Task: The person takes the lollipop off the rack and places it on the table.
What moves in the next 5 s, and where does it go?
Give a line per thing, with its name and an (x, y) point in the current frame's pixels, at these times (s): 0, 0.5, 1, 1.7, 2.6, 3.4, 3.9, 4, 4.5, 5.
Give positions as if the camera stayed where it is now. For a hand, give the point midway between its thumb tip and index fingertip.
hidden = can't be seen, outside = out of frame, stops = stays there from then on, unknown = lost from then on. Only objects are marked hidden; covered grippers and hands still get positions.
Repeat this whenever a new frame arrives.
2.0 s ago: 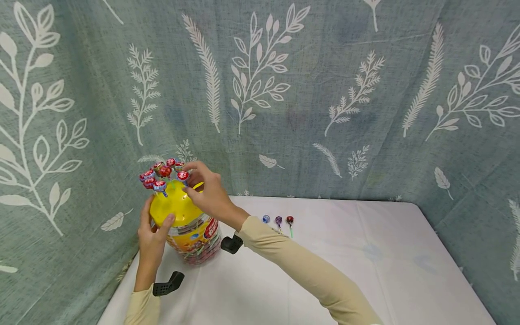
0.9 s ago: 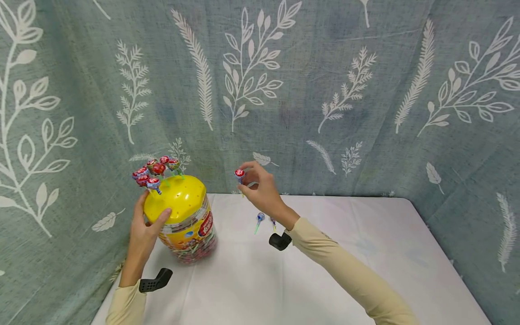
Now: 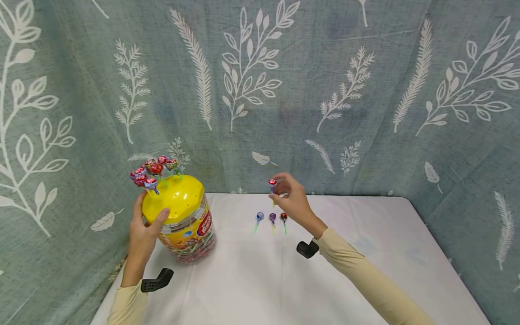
blue and pink wrapped lollipop: (273, 184) (284, 195) (291, 203) (297, 211) (295, 217) (291, 218) stops
right hand: (261, 187) (272, 197) (280, 204) (285, 211) (285, 218) (284, 206) (276, 195) (274, 192) (255, 180) (225, 169)

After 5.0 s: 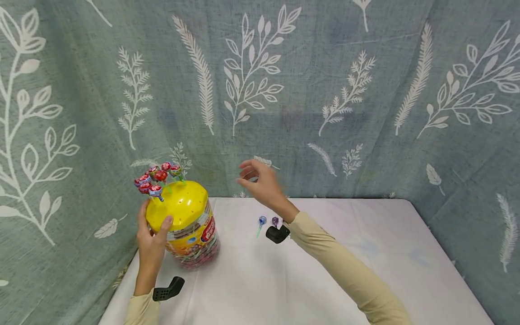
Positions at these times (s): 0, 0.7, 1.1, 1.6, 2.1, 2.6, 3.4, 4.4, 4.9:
green wrapped lollipop: (175, 171) (175, 171) (175, 171) (177, 171) (179, 160) (202, 159) (242, 170) (285, 187) (299, 198)
right hand: (229, 174) (183, 171) (170, 173) (171, 171) (173, 161) (194, 160) (234, 171) (275, 189) (289, 200)

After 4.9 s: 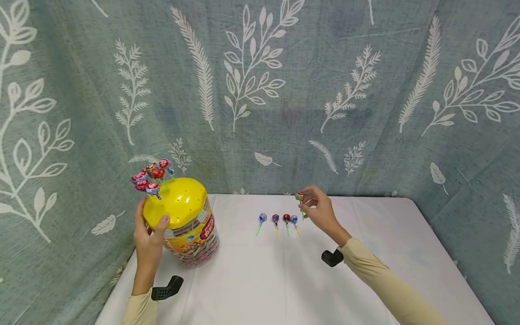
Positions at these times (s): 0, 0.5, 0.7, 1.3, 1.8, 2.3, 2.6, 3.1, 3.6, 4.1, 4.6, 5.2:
green wrapped lollipop: (300, 197) (309, 207) (310, 210) (309, 219) stops
blue and pink wrapped lollipop: (153, 189) (153, 189) (153, 189) (153, 189) (153, 189) (153, 189) (153, 189) (153, 189) (153, 189) (153, 189) (155, 183) (184, 179)
right hand: (290, 199) (299, 208) (299, 211) (300, 218) (296, 205) (264, 191) (245, 191) (211, 188) (173, 187) (147, 192) (150, 184) (176, 180)

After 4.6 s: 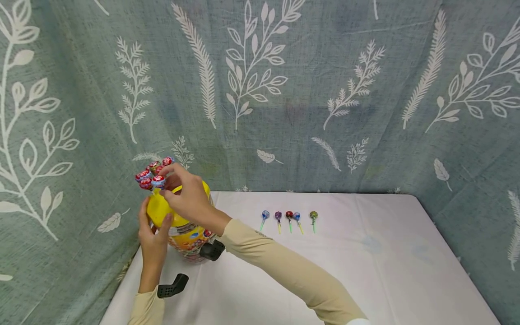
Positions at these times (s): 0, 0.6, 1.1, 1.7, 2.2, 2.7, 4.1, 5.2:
blue and pink wrapped lollipop: (158, 181) (186, 178) (208, 179) (245, 180) (270, 183) (295, 187) (325, 213) (329, 217)
right hand: (153, 183) (179, 179) (200, 180) (237, 182) (260, 185) (284, 189) (316, 215) (301, 187)

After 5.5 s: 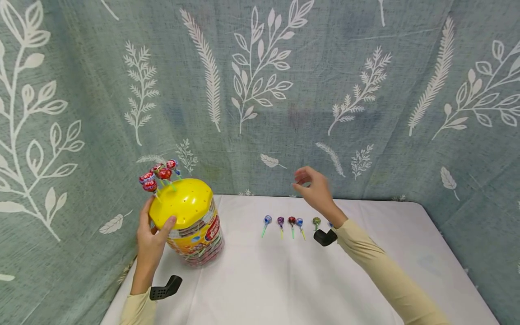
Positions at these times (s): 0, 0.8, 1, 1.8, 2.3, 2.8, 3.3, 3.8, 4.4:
red wrapped lollipop: (164, 173) (164, 173) (164, 173) (164, 173) (165, 172) (178, 161) (201, 168) (225, 175) (253, 190)
right hand: (284, 180) (237, 168) (223, 169) (163, 173) (155, 172) (167, 161) (193, 168) (216, 175) (242, 192)

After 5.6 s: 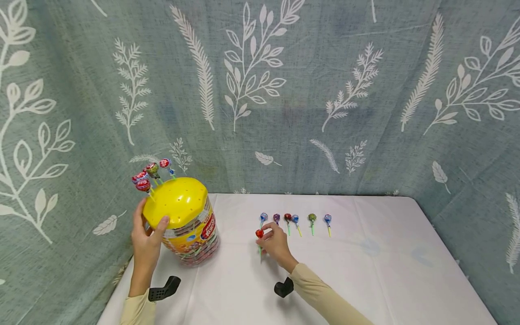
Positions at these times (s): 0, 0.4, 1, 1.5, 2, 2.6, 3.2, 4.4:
right hand: (249, 235) (250, 242) (250, 241) (248, 223) (236, 204) (211, 183) (182, 167) (159, 159)

